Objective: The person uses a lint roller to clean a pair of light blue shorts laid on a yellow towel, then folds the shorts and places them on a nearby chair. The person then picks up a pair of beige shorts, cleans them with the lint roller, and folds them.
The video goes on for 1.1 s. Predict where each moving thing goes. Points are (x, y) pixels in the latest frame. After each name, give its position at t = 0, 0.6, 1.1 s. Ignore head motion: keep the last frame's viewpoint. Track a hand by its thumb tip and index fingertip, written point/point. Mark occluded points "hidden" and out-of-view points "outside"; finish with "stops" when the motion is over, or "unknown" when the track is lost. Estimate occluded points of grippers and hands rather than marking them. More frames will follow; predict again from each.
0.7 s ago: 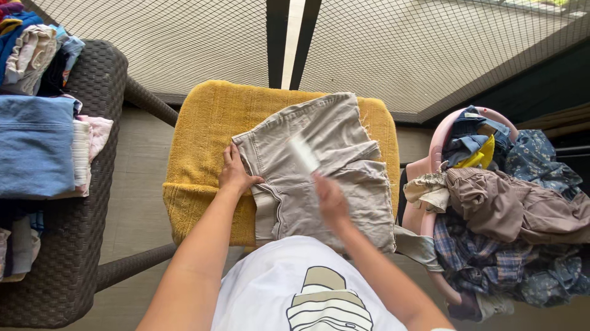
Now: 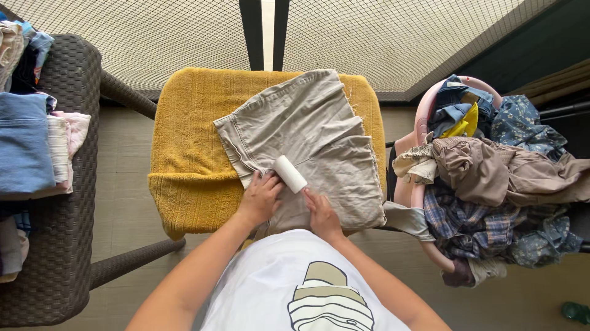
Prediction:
white lint roller: (291, 176) (304, 186) (395, 145)
left hand: (278, 199)/(281, 180) (274, 192)/(255, 171) (260, 180)/(253, 173)
right hand: (316, 196)/(314, 185) (328, 212)/(322, 199) (386, 179)/(389, 168)

